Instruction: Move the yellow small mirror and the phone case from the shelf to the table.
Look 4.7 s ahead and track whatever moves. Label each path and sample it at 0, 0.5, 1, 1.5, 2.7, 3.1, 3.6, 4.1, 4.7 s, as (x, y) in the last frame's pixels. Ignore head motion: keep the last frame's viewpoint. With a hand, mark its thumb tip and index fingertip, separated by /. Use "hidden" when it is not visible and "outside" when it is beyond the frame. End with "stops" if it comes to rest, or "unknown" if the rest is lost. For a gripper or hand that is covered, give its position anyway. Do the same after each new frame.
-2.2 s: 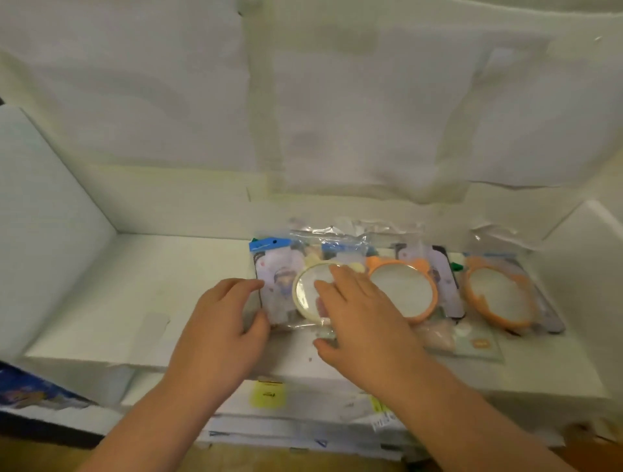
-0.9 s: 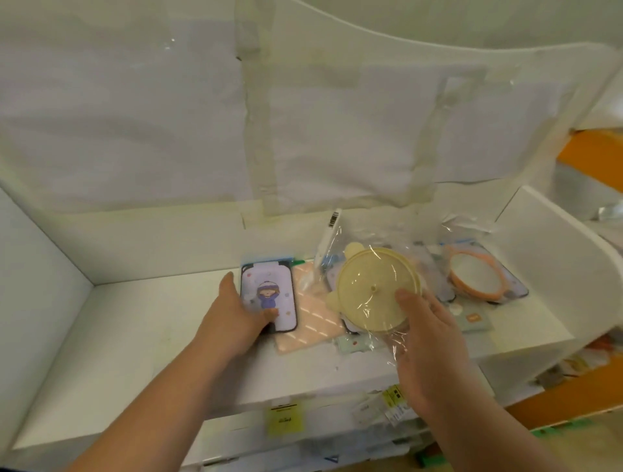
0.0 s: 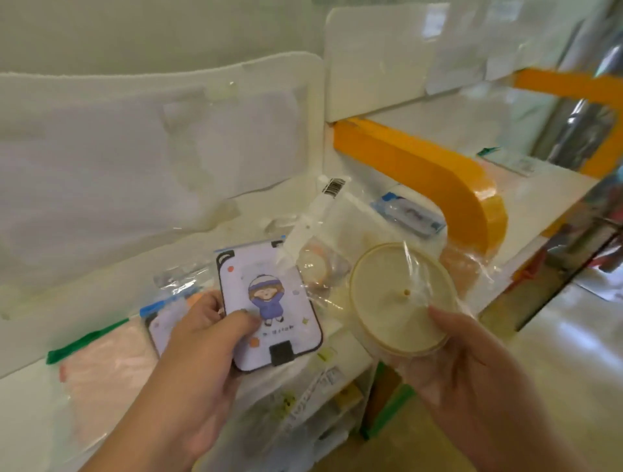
yellow round mirror in plastic bag: (403, 298) (610, 253) outside (547, 165) (458, 187) (452, 188) (448, 184) stops
lilac cartoon phone case: (269, 305) (524, 261) (546, 242) (501, 213) (406, 211) (403, 218) (406, 216) (416, 209) (414, 210)
left hand: (260, 321)/(268, 290) (538, 268)/(535, 232) (563, 243)/(543, 225) (509, 214)/(500, 201) (419, 204)/(402, 199) (421, 218)/(400, 208) (427, 212)/(409, 204) (440, 201)/(427, 195) (477, 184)/(451, 168)
right hand: (433, 305)/(421, 268) outside outside (576, 155)/(562, 157) (492, 195)/(466, 185) (487, 195)/(460, 188) (484, 190)/(452, 181) (490, 192)/(453, 176) (499, 169)/(475, 151)

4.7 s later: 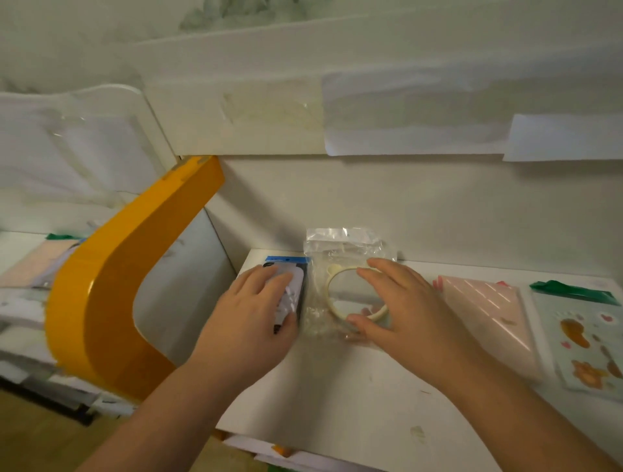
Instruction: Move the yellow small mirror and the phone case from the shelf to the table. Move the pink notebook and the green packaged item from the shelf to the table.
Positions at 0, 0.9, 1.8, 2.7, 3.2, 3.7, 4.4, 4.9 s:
pink quilted notebook: (34, 265) (34, 265) (34, 265) (13, 261) outside outside outside outside
pale green Happy Day package: hidden (24, 246) (24, 246) (24, 246) (24, 246) (12, 257) (7, 255) (6, 251)
left hand: (294, 311)/(293, 268) outside outside (4, 262)/(10, 246) outside outside outside outside
right hand: (347, 314)/(349, 266) outside outside outside outside/(19, 260) outside/(14, 261) outside/(0, 263) outside

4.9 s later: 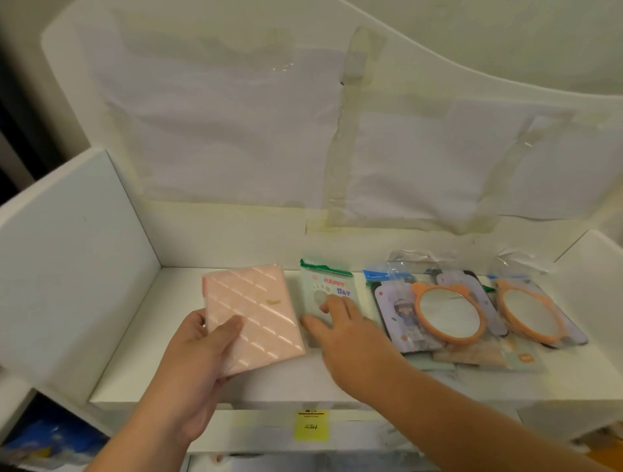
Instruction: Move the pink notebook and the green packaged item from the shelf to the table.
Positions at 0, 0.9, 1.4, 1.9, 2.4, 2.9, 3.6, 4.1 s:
pink quilted notebook: (253, 318) (546, 380) outside outside outside outside outside outside
pale green Happy Day package: (330, 302) outside outside outside outside outside outside outside
left hand: (239, 318)/(238, 314) (506, 378)/(528, 366) outside outside outside outside outside outside
right hand: (329, 348)/(305, 314) outside unknown

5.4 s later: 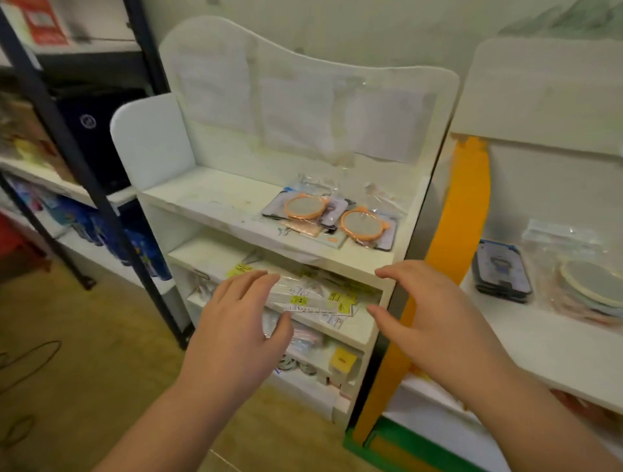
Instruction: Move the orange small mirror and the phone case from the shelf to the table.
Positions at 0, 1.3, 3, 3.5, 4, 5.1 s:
orange round mirror in plastic bag: (305, 206) (299, 204) (337, 216) (474, 312) outside (597, 269)
lilac cartoon phone case: (282, 203) (282, 203) (281, 194) (390, 257) (565, 387) (504, 269)
left hand: (289, 310)/(279, 266) (253, 196)/(260, 183) (273, 184)/(281, 185) (377, 245)/(398, 238) (551, 371)/(580, 359) (506, 269)/(501, 251)
right hand: (367, 306)/(370, 270) (290, 218)/(292, 211) (325, 217)/(345, 204) unknown

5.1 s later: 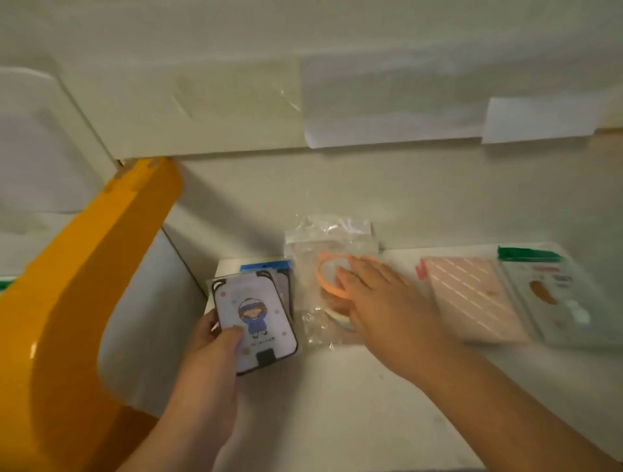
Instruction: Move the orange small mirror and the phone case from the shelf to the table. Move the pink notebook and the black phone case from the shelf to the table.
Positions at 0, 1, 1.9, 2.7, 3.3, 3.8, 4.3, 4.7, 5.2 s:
orange round mirror in plastic bag: (347, 277) (352, 286) (358, 285) stops
lilac cartoon phone case: (254, 320) (264, 302) stops
black-backed cartoon phone case: (35, 303) (35, 303) (35, 303) (35, 303) (35, 303) (35, 303) (35, 303) (21, 305) (19, 295)
left hand: (243, 331)/(239, 302) (255, 312)/(246, 282) (283, 344)/(278, 302) outside outside outside outside outside outside
right hand: (355, 321)/(347, 284) (345, 332)/(347, 288) (349, 345)/(345, 302) outside outside outside outside/(8, 304) outside outside

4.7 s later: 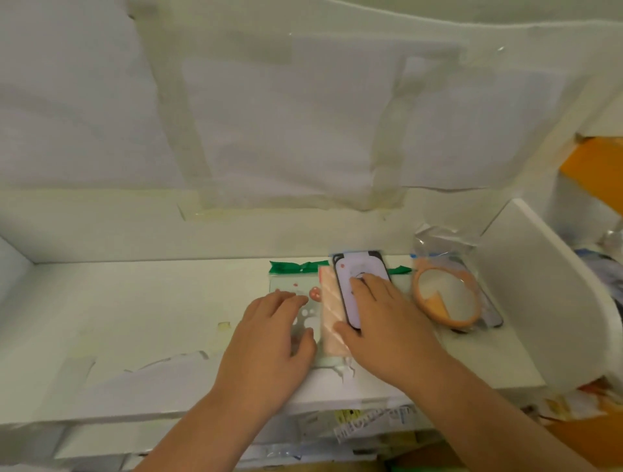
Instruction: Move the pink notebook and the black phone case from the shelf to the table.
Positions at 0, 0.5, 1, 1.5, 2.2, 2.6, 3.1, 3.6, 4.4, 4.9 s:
pink quilted notebook: (334, 311) (334, 311) (360, 311) (328, 294) (423, 388) outside outside outside outside outside
black-backed cartoon phone case: (363, 287) (360, 276) (416, 275) (468, 322) outside outside outside outside outside outside
left hand: (309, 330)/(306, 296) (321, 331)/(319, 298) (371, 317)/(342, 258) (324, 283)/(300, 231) (383, 344)/(396, 349) outside outside outside outside outside
right hand: (335, 318)/(352, 271) (353, 310)/(357, 275) (436, 286)/(415, 267) (494, 335)/(478, 292) outside unknown

